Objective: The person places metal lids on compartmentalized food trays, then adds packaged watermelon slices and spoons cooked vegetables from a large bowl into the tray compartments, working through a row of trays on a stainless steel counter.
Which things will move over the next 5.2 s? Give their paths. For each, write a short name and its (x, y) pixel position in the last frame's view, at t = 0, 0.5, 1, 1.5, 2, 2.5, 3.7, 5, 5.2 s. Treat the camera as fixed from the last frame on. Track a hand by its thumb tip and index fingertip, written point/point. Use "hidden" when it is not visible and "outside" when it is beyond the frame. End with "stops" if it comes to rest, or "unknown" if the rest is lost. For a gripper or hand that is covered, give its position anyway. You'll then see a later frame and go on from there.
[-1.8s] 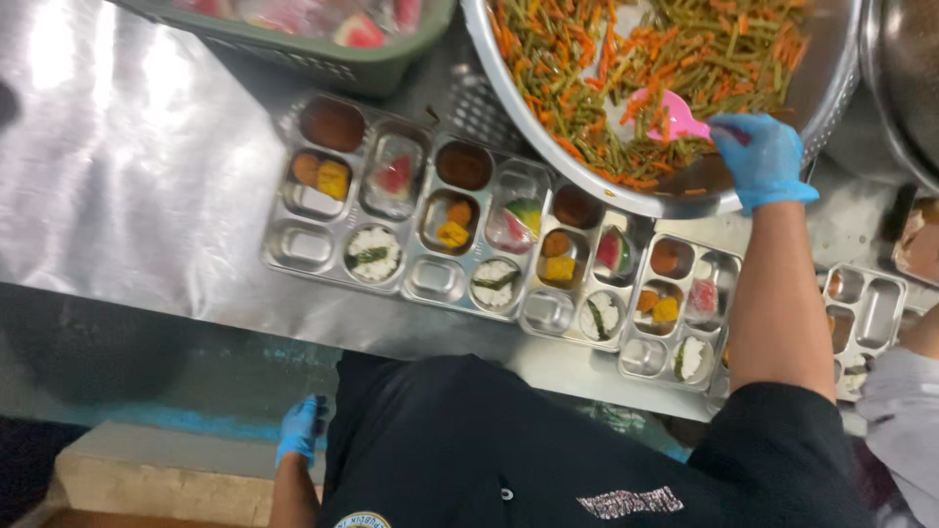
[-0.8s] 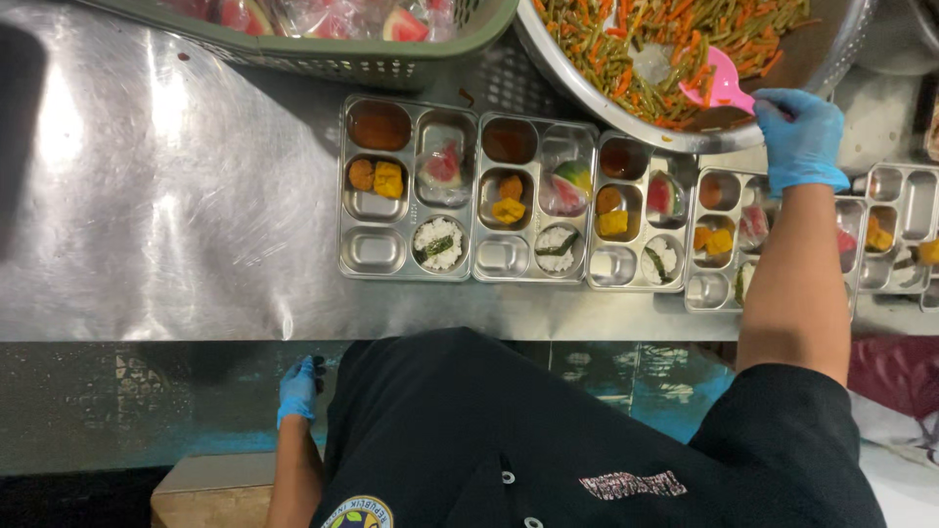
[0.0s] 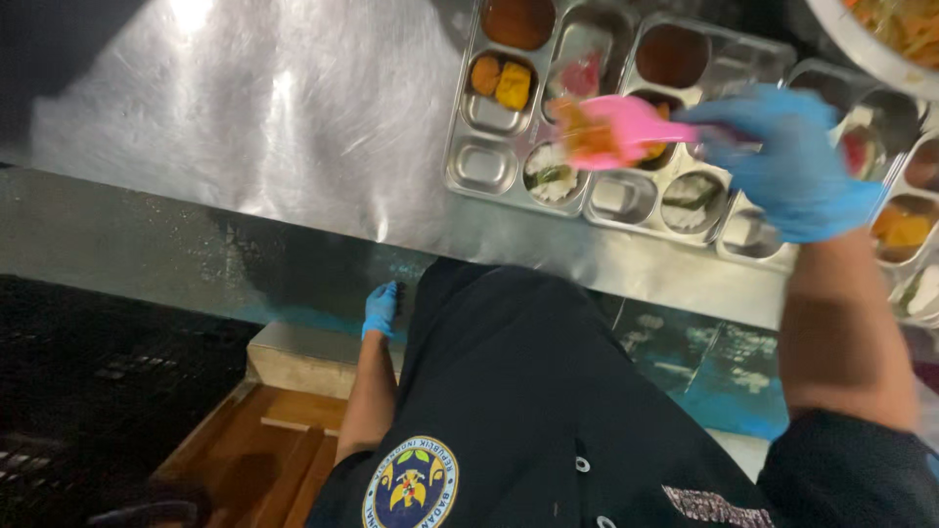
pink plastic spoon: (638, 129) (508, 150) (760, 95) (864, 14) outside outside (661, 180) outside outside
left hand: (399, 265)/(409, 271) (387, 273)/(397, 279) (419, 227)/(412, 217) (468, 245)/(448, 221) (488, 265)/(482, 249) (474, 245)/(473, 232) (582, 230)/(592, 195) (555, 262)/(550, 243) (545, 246)/(542, 226)
right hand: (705, 137)/(695, 117) (572, 185)/(546, 153) (808, 159)/(824, 117) unknown

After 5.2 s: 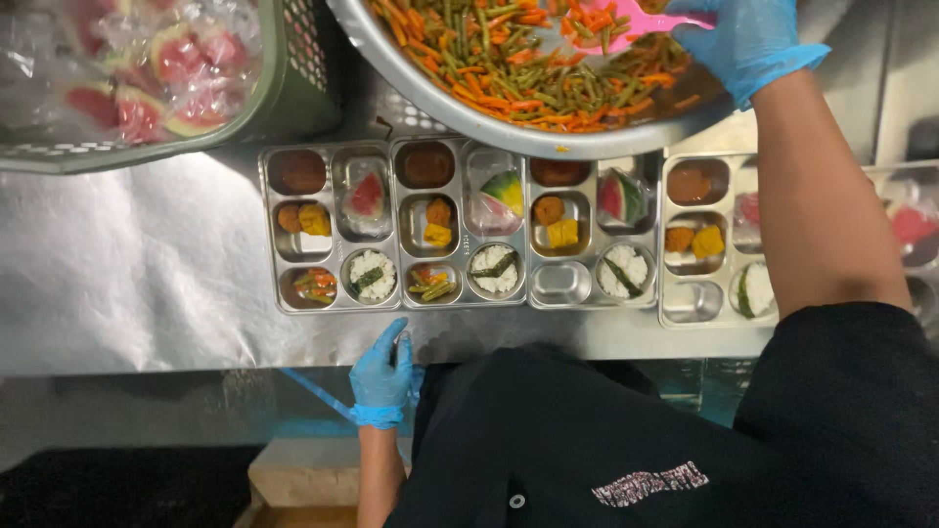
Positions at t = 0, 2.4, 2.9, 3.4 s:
pink plastic spoon: (634, 21) (652, 34) (677, 40) (769, 241)
left hand: (405, 337)/(400, 320) (421, 349)/(419, 336) (429, 345)/(428, 333) (434, 356)/(436, 346)
right hand: (685, 36)/(680, 18) (697, 39)/(727, 35) (744, 57)/(742, 34) (840, 259)/(838, 237)

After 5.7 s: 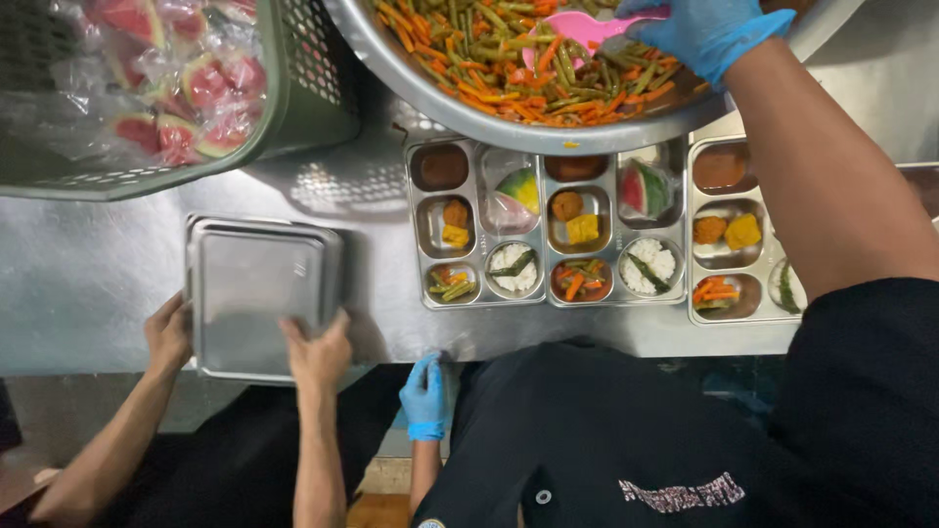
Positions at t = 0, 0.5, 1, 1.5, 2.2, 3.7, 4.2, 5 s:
pink plastic spoon: hidden hidden outside (938, 335) (906, 348) (594, 275) (647, 177) (648, 22)
steel compartment food tray: (613, 223) (613, 223) (613, 223) (613, 223) (613, 223) (330, 240) (247, 243) (134, 258)
steel compartment food tray: (748, 227) (748, 227) (748, 227) (748, 227) (748, 227) (453, 228) (355, 222) (261, 247)
steel compartment food tray: (917, 198) (917, 198) (917, 198) (917, 198) (917, 198) (590, 221) (497, 207) (381, 236)
left hand: (430, 362)/(430, 353) (451, 346)/(453, 337) (478, 336)/(480, 328) (507, 328)/(509, 319) (530, 332)/(532, 324) (494, 330)/(509, 333) (447, 283)/(475, 281) (344, 310)/(365, 322)

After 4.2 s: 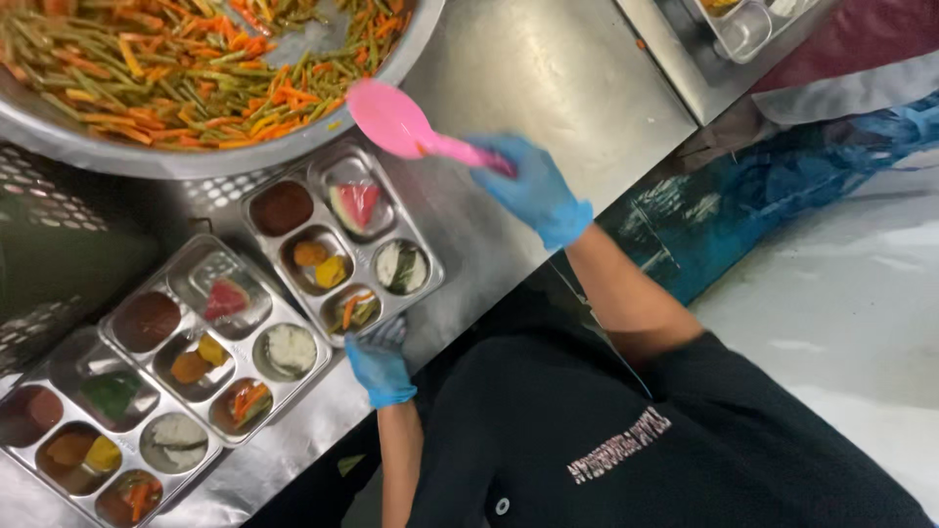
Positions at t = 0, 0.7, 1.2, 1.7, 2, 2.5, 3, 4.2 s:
pink plastic spoon: (411, 129) (333, 23) (314, 18) stops
steel compartment food tray: (103, 433) outside outside outside outside hidden hidden hidden
steel compartment food tray: (217, 340) (118, 423) (97, 430) stops
steel compartment food tray: (342, 242) (237, 329) (225, 325) stops
wrapped watermelon slice: hidden hidden hidden hidden outside (323, 247) (451, 141) (415, 143)
wrapped watermelon slice: hidden hidden hidden hidden hidden (244, 279) (372, 299) (541, 38)
wrapped watermelon slice: hidden hidden hidden hidden hidden (173, 252) (327, 280) (471, 174)
wrapped watermelon slice: hidden hidden hidden outside outside (219, 288) (346, 307) (490, 203)
left hand: (347, 334)/(372, 317) (246, 419)/(280, 416) outside outside outside (286, 290)/(200, 267) (389, 316)/(330, 295) (482, 199)/(466, 193)
right hand: (481, 174)/(475, 144) outside (527, 49)/(518, 38) unknown

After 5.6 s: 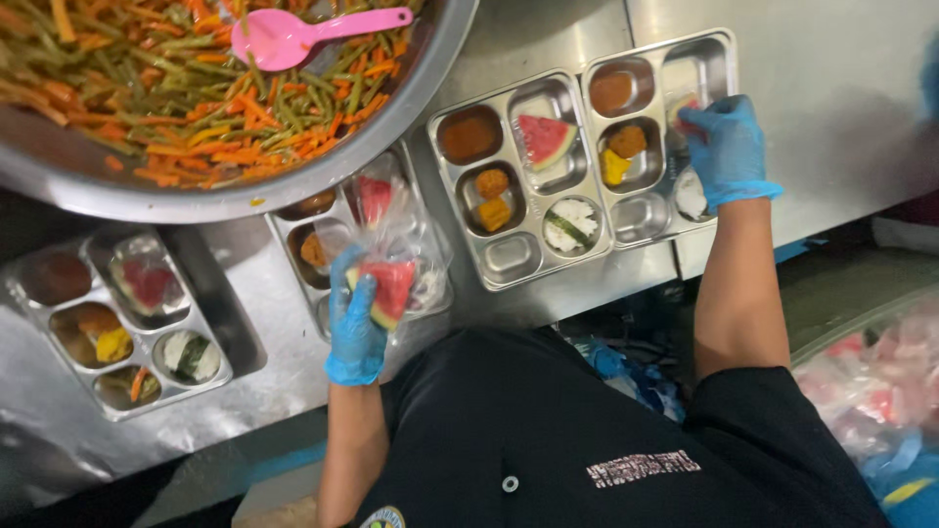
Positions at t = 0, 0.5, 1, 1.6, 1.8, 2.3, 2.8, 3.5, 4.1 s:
wrapped watermelon slice: (386, 289) (415, 253) (387, 288) (346, 272) (310, 262) (261, 286) (265, 284) (270, 278) (277, 278)
left hand: (372, 279)/(363, 250) (406, 250)/(379, 219) (397, 286)/(362, 254) (352, 280)/(329, 247) (306, 261)/(274, 241) (267, 282)/(243, 264) (271, 282)/(250, 263) (279, 277)/(259, 257) (297, 290)/(275, 268)
right hand: (694, 126)/(690, 117) (435, 279)/(423, 201) (409, 310)/(399, 288) (365, 271)/(373, 243) (336, 302)/(328, 233) (283, 316)/(247, 265) (285, 309)/(243, 264) (291, 304)/(254, 253) (297, 320)/(255, 265)

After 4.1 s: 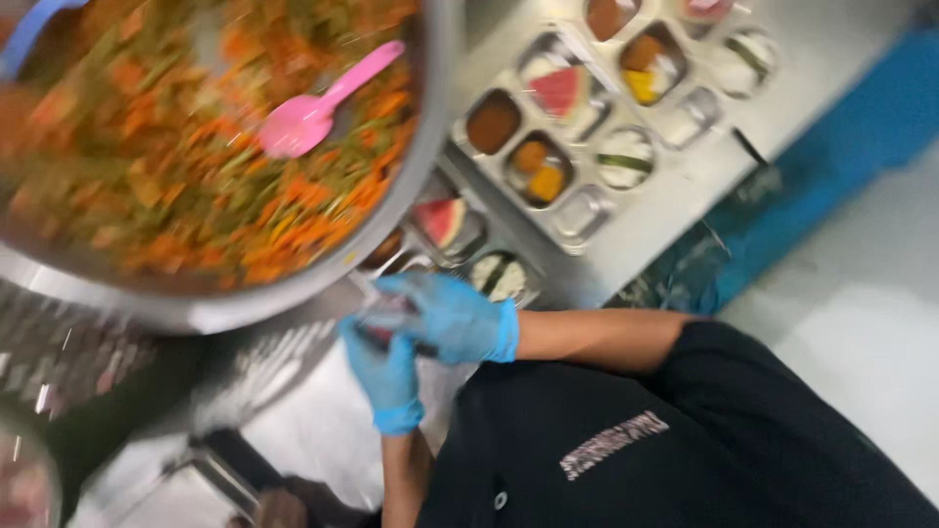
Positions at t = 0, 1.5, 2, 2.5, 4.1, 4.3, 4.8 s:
pink plastic spoon: (320, 109) (330, 157) (323, 85) (315, 102) (355, 81) (335, 157) (335, 53)
steel compartment food tray: (448, 246) (447, 266) (407, 304) (368, 366) outside outside hidden
steel compartment food tray: (560, 139) (560, 139) (560, 139) (560, 139) (560, 139) (560, 139) (545, 164)
left hand: (403, 328)/(377, 317) (465, 339)/(460, 343) (439, 352)/(451, 353) (428, 354)/(438, 345) (427, 383)/(437, 375) (517, 276)/(507, 270) (542, 241)/(533, 234)
right hand: (417, 352)/(366, 314) (350, 122)/(333, 109) (353, 61)/(343, 43) (341, 80)/(321, 63) (388, 48)/(367, 42) (364, 130)/(342, 129) (384, 12)/outside

